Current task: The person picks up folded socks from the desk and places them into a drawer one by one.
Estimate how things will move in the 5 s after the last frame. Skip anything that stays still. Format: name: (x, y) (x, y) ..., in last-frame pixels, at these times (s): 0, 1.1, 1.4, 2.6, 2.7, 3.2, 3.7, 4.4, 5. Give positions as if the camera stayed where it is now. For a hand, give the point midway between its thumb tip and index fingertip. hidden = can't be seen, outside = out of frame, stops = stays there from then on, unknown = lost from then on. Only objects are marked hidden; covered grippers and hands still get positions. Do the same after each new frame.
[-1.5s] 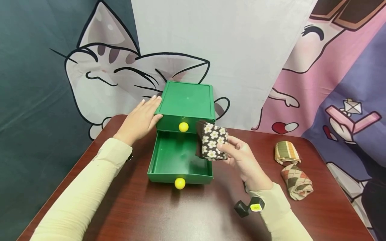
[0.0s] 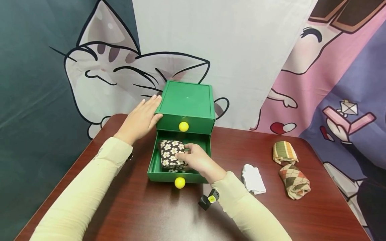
white folded socks: (253, 179) (253, 179) (253, 179) (253, 179) (253, 179) (254, 179) (254, 178) (253, 177) (251, 170)
right hand: (178, 152) (183, 155) (200, 154) (258, 170) (259, 173) (258, 180) (256, 179) (254, 177) (251, 169)

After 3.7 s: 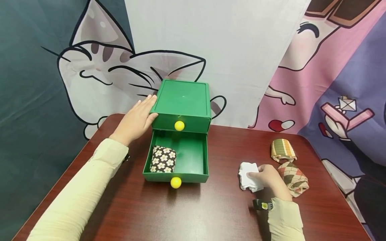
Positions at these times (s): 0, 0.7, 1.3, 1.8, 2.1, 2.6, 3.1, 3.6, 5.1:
white folded socks: (250, 177) (250, 176) (247, 169) (243, 162) (238, 159) (222, 153) (200, 149) (192, 151) (188, 157)
right hand: (254, 178) (252, 176) (249, 168) (244, 160) (240, 157) (225, 150) (204, 145) (194, 146) (196, 148)

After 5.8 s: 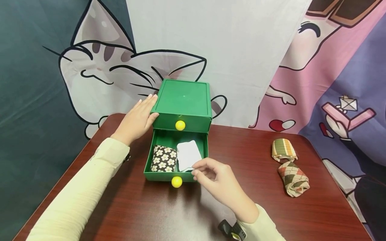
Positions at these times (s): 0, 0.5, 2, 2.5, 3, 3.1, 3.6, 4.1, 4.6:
green drawer with yellow knob: (177, 175) (177, 175) (179, 152) (179, 143) (180, 138) stops
right hand: (193, 173) (181, 192) (175, 165) (176, 155) (176, 148) (177, 147) (177, 145) (182, 151) (179, 155)

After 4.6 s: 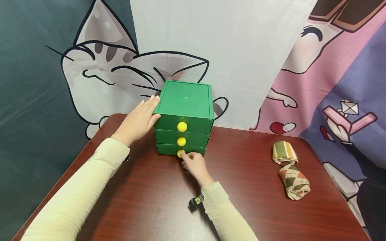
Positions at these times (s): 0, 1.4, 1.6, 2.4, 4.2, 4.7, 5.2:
green drawer with yellow knob: (180, 150) (178, 170) (178, 177) (178, 189) stops
right hand: (180, 157) (175, 182) (175, 189) (175, 206) (293, 161) unknown

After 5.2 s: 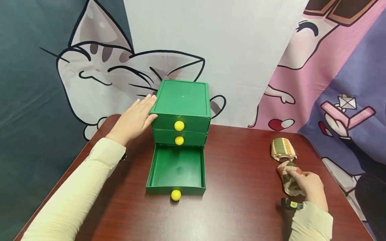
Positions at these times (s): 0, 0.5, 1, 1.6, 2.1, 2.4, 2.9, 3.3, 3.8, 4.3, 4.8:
argyle folded socks: (290, 178) (287, 176) (276, 169) (265, 159) (253, 156) (242, 155) (218, 157) (201, 157) (181, 161) (168, 166) (165, 169)
right hand: (294, 174) (289, 173) (280, 165) (270, 156) (259, 151) (249, 152) (223, 153) (207, 153) (186, 155) (174, 160) (171, 164)

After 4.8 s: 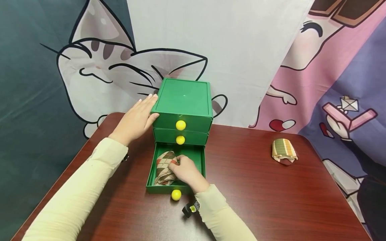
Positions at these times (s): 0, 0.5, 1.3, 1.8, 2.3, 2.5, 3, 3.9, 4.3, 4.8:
right hand: (171, 164) (167, 168) (177, 162) (206, 147) (244, 140) (259, 138) (281, 139) (286, 151) (286, 152) (279, 151)

